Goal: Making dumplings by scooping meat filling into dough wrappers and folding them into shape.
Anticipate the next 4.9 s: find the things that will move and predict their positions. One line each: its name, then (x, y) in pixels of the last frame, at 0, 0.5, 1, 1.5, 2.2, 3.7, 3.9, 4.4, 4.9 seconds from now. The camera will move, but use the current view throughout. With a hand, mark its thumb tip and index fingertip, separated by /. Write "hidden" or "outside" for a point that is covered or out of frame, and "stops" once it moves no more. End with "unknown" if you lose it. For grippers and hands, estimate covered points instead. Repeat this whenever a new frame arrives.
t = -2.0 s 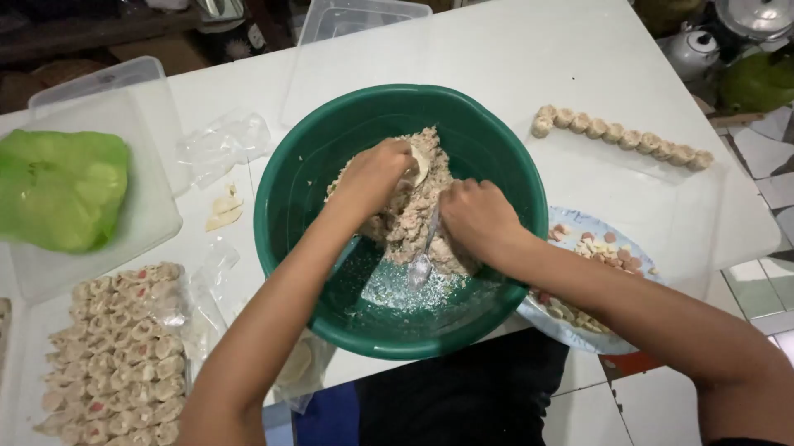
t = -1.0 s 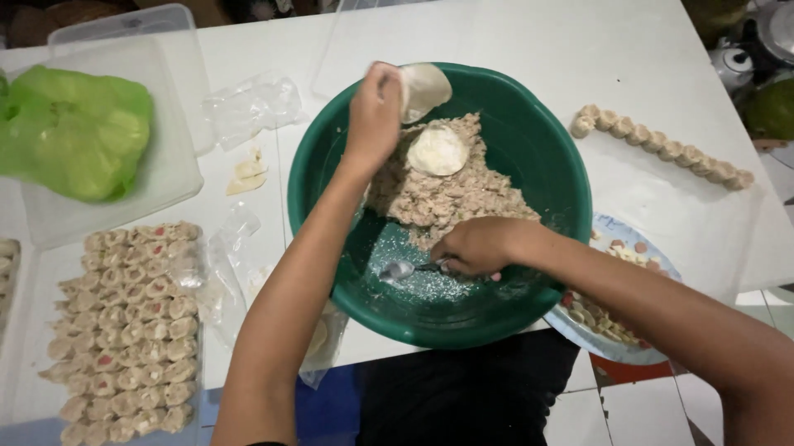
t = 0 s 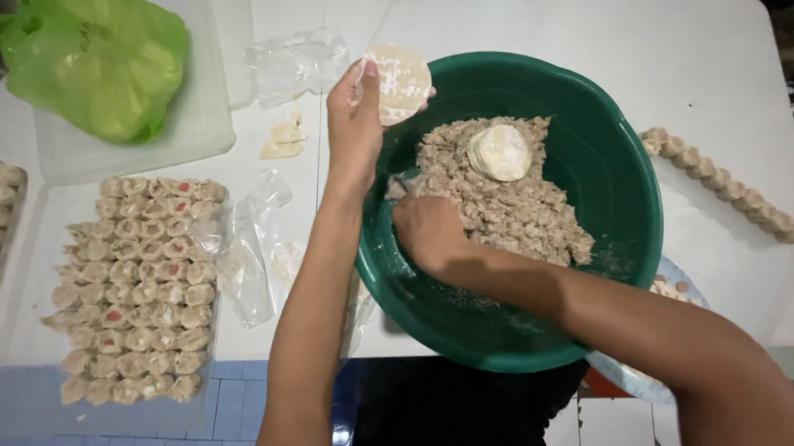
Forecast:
metal spoon: (406, 191) (440, 266) (548, 227) (518, 255) (524, 259) (569, 283) (565, 274) (530, 285) (542, 271)
round dumpling wrapper: (396, 84) (425, 109) (483, 231) (486, 216) (479, 230) (477, 246) (476, 251) (474, 263) (481, 252)
scoop of meat filling: (397, 187) (401, 260) (507, 193) (492, 219) (479, 230) hidden hidden hidden hidden
left hand: (370, 65)/(366, 57) (411, 97)/(401, 81) (470, 211)/(480, 208) (454, 220)/(470, 214) (468, 233)/(459, 217) (502, 266)/(490, 250) (483, 266)/(526, 228) (517, 287)/(502, 269) (521, 286)/(525, 253)
right hand: (412, 217)/(409, 231) (459, 270)/(458, 290) (579, 247)/(555, 258) (541, 270)/(555, 298) (560, 288)/(544, 276) (608, 323)/(599, 308) (601, 317)/(607, 301) (560, 316)/(572, 316) (571, 295)/(574, 305)

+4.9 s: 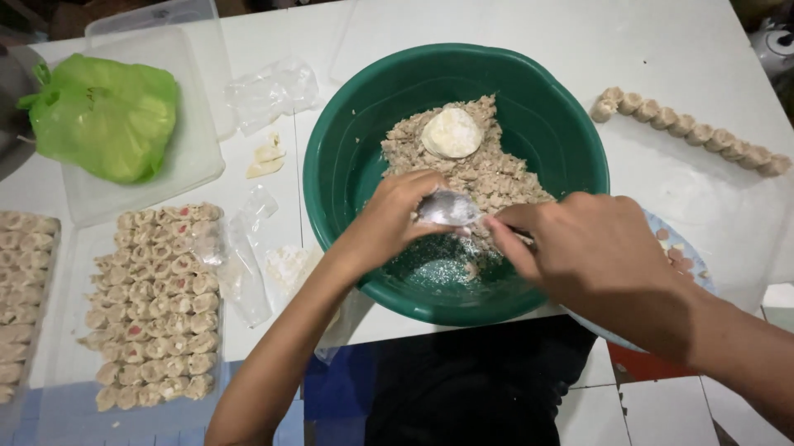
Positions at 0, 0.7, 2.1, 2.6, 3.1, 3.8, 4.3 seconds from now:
metal spoon: (468, 214) (471, 222) (495, 216) (476, 215) (465, 221) (463, 244) (445, 168)
round dumpling wrapper: (421, 211) (425, 213) (415, 201) (420, 211) (425, 209) (421, 232) (386, 202)
left hand: (462, 236)/(458, 205) (451, 236)/(450, 210) (433, 209)/(437, 183) (451, 227)/(452, 203) (463, 234)/(441, 215) (452, 225)/(441, 228) (420, 226)/(398, 211)
right hand: (490, 228)/(504, 241) (496, 241)/(515, 250) (531, 233)/(535, 243) (504, 233)/(530, 249) (485, 240)/(508, 252) (486, 257)/(476, 258) (490, 204)/(472, 184)

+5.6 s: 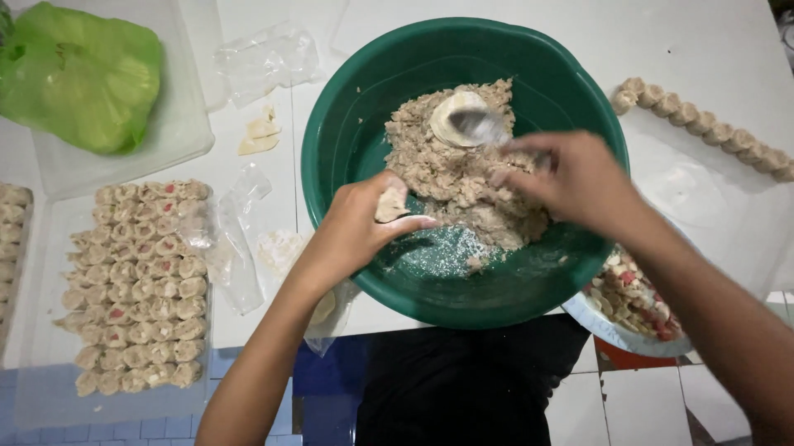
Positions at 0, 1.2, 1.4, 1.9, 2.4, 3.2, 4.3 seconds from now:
metal spoon: (494, 134) (531, 161) (522, 190) (484, 236) (480, 234) (487, 231) (491, 221)
round dumpling wrapper: (392, 203) (409, 225) (414, 214) (421, 228) (426, 230) (441, 222) (442, 209)
left hand: (431, 234)/(401, 210) (447, 241)/(448, 209) (437, 223)/(432, 205) (447, 241)/(447, 217) (467, 261)/(435, 227) (483, 248)/(463, 220) (471, 223)/(461, 208)
right hand: (509, 187)/(502, 161) (538, 191)/(554, 174) (554, 212)/(556, 214) (517, 256)/(515, 256) (503, 260)/(533, 268) (511, 247)/(528, 256) (505, 249)/(545, 261)

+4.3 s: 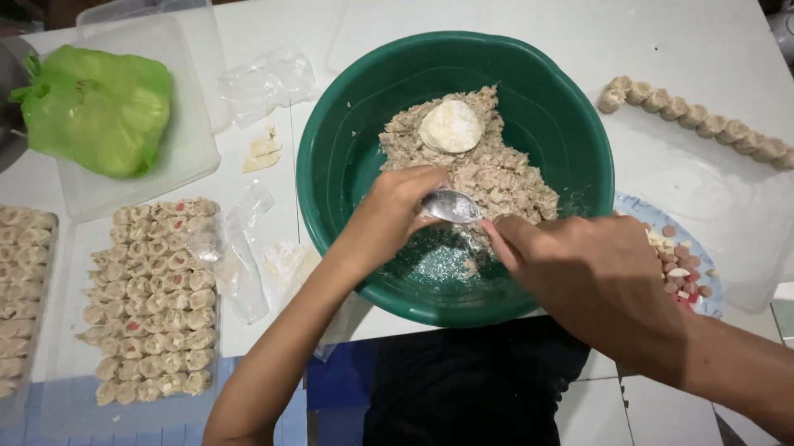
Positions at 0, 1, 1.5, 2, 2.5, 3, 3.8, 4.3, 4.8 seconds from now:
metal spoon: (471, 214) (506, 193) (505, 185) (499, 173) (497, 166) (478, 210) (466, 206) (504, 177) (549, 164)
round dumpling wrapper: (427, 207) (400, 212) (404, 210) (410, 210) (415, 205) (411, 206) (424, 200) (405, 183) (419, 211)
left hand: (456, 219)/(444, 204) (429, 234)/(408, 224) (441, 228)/(404, 224) (443, 231)/(435, 212) (455, 240)/(419, 220) (440, 220)/(440, 191) (447, 204)/(435, 191) (434, 187)/(419, 179) (451, 227)/(454, 193)
right hand: (486, 240)/(526, 251) (547, 222)/(547, 221) (549, 196)/(545, 178) (522, 182)/(536, 198) (520, 197)/(520, 155) (513, 229)/(506, 234) (489, 234)/(516, 241) (535, 191)/(523, 203) (602, 205)/(590, 217)

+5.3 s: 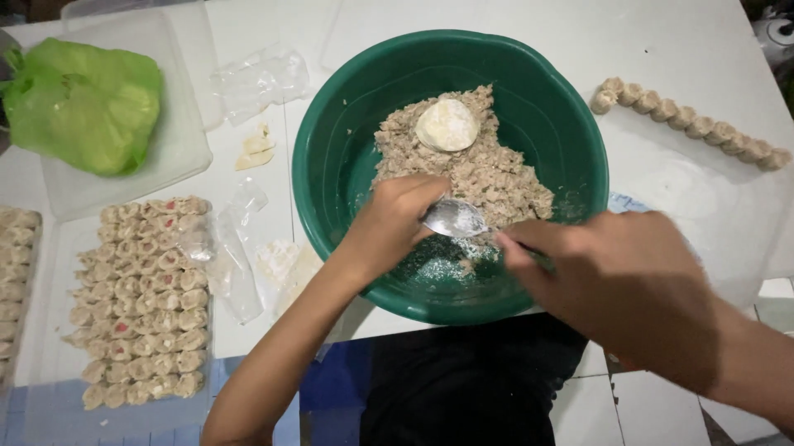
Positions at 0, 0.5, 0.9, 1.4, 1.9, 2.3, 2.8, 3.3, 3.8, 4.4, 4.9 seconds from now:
metal spoon: (479, 227) (476, 199) (478, 195) (471, 205) (456, 203) (464, 203) (487, 180) (506, 194) stops
round dumpling wrapper: (428, 217) (423, 200) (432, 192) (415, 200) (416, 194) (422, 195) (403, 194) (423, 188) (421, 229) (451, 253) (432, 235)
scoop of meat filling: hidden hidden hidden hidden hidden hidden (403, 194) hidden hidden hidden (432, 235)
left hand: (445, 218)/(441, 209) (460, 230)/(453, 179) (457, 209)/(448, 170) (449, 209)/(448, 191) (464, 220)/(444, 188) (459, 223)/(453, 188) (458, 208)/(428, 197) (400, 210)/(418, 105) (352, 148)/(422, 101) (479, 290)/(486, 268) (476, 255)/(440, 246)
right hand: (501, 249)/(527, 257) (504, 229)/(540, 251) (496, 221)/(544, 248) (502, 218)/(522, 259) (478, 222)/(498, 227) (488, 221)/(501, 225) (520, 187)/(519, 201) (420, 227)/(422, 180) (413, 253)/(419, 204) (462, 295)/(464, 247) (648, 237)/(644, 221)

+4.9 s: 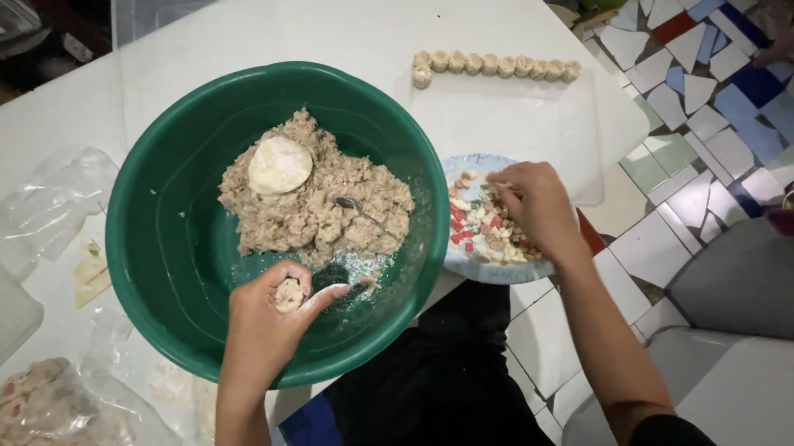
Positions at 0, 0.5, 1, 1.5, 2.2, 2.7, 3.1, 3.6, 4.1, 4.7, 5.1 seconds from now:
round dumpling wrapper: (289, 295) (286, 298) (290, 299) (328, 302) (320, 303) (319, 301) (309, 303) (306, 300) (292, 322) (289, 321) (298, 318)
left hand: (343, 290)/(303, 301) (336, 290)/(303, 297) (346, 298)/(318, 305) (378, 310)/(345, 302) (363, 305)/(337, 303) (364, 294)/(348, 286) (344, 291)/(354, 287) (335, 292)/(312, 312) (322, 300)/(316, 309) (328, 316)/(324, 292) (339, 313)/(320, 297)
right hand: (494, 190)/(485, 177) (475, 187)/(475, 176) (481, 187)/(478, 184) (421, 260)/(416, 246) (330, 313)/(310, 303) (334, 299)/(310, 286) (320, 307)/(308, 289) (334, 316)/(314, 293) (326, 344)/(310, 321) (348, 331)/(329, 290) (323, 353)/(305, 323)

